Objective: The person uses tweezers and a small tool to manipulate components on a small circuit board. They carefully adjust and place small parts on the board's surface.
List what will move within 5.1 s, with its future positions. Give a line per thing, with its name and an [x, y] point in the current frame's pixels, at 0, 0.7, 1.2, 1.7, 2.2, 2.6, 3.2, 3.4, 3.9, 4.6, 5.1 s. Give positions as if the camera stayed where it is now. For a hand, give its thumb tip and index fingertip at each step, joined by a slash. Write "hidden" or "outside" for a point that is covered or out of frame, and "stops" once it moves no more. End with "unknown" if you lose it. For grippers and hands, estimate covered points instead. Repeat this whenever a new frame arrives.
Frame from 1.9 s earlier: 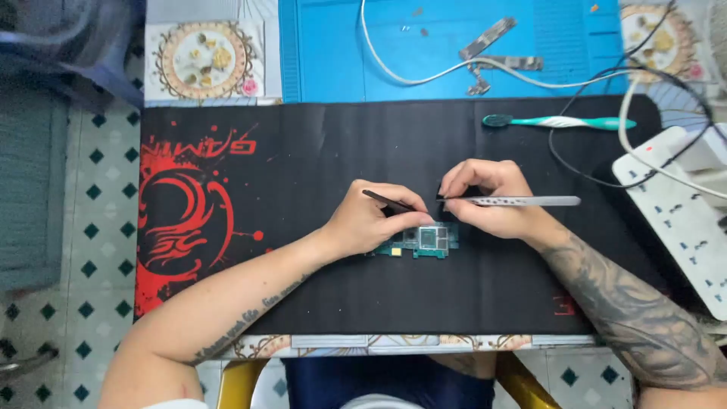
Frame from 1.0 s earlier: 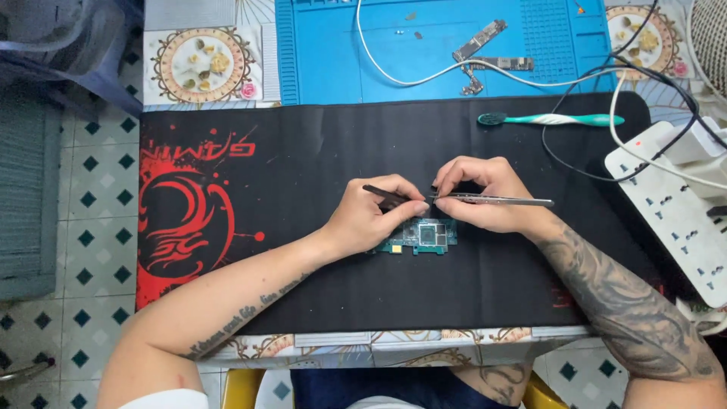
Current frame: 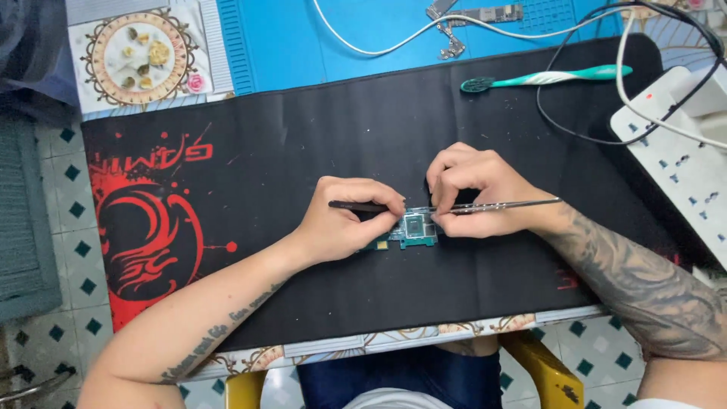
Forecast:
black tweezers: [366, 208] [370, 211] [370, 212] [369, 213] [368, 215] [370, 224] [379, 227] [379, 225] [375, 218] stops
left hand: [395, 210]/[404, 210] [395, 212]/[405, 214] [395, 212]/[405, 214] [394, 214]/[404, 216] [394, 214]/[402, 219] [398, 221]/[412, 225] [401, 222]/[420, 219] [403, 223]/[418, 218] [402, 216]/[416, 214] [402, 214]/[413, 212] [400, 214]/[410, 216]

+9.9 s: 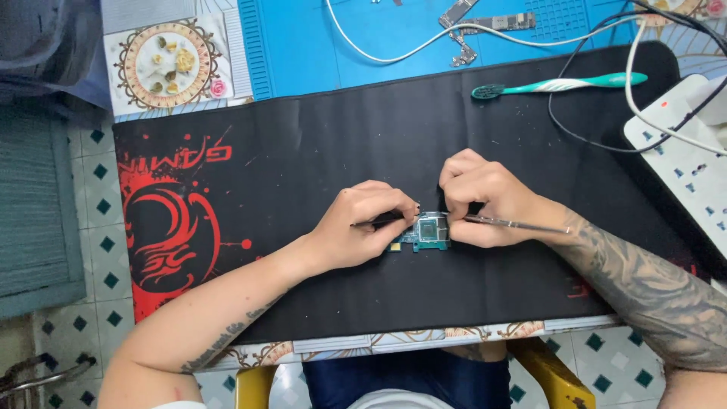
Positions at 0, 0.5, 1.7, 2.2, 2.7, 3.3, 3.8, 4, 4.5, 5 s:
small green circuit board: [411, 234] [411, 234] [411, 234] [411, 234] [410, 234] [434, 273] [435, 267] [442, 240] [430, 234] [413, 231]
silver tweezers: [507, 224] [506, 224] [503, 219] [509, 210] [462, 228] [469, 212] [442, 290] [446, 286] [433, 281] [437, 248]
black tweezers: [383, 219] [384, 220] [385, 220] [384, 221] [365, 198] [372, 204] [356, 180] stops
left hand: [408, 217]/[414, 223] [409, 218]/[415, 221] [407, 219]/[412, 223] [407, 220]/[412, 222] [400, 194]/[395, 191] [403, 198]/[402, 195] [390, 183]/[385, 176] [392, 182]/[387, 175] [394, 184]/[391, 178] [394, 187]/[389, 181]
right hand: [450, 216]/[458, 227] [448, 217]/[456, 230] [447, 217]/[454, 229] [448, 210]/[456, 219] [431, 256]/[415, 207] [429, 236]/[421, 190] [420, 284]/[389, 269] [421, 264]/[391, 266] [395, 267]/[382, 267] [399, 253]/[388, 229]

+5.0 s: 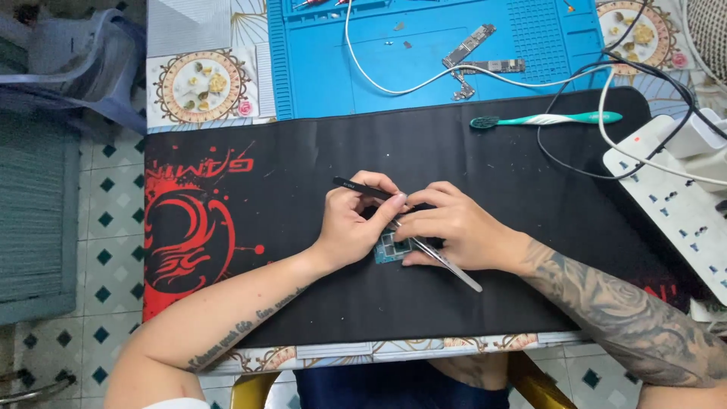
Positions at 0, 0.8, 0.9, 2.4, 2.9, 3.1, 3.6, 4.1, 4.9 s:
silver tweezers: [437, 256] [473, 235] [491, 215] [506, 203] [503, 219] stops
black tweezers: [370, 191] [376, 210] [377, 213] [391, 229] [395, 237] stops
left hand: [401, 197]/[396, 192] [407, 201]/[399, 203] [407, 203]/[400, 205] [414, 228]/[420, 235] [419, 236]/[426, 239] stops
right hand: [403, 260]/[393, 237] [422, 231]/[420, 220] [442, 206]/[435, 204] [447, 215]/[459, 219] [446, 229]/[460, 232] stops

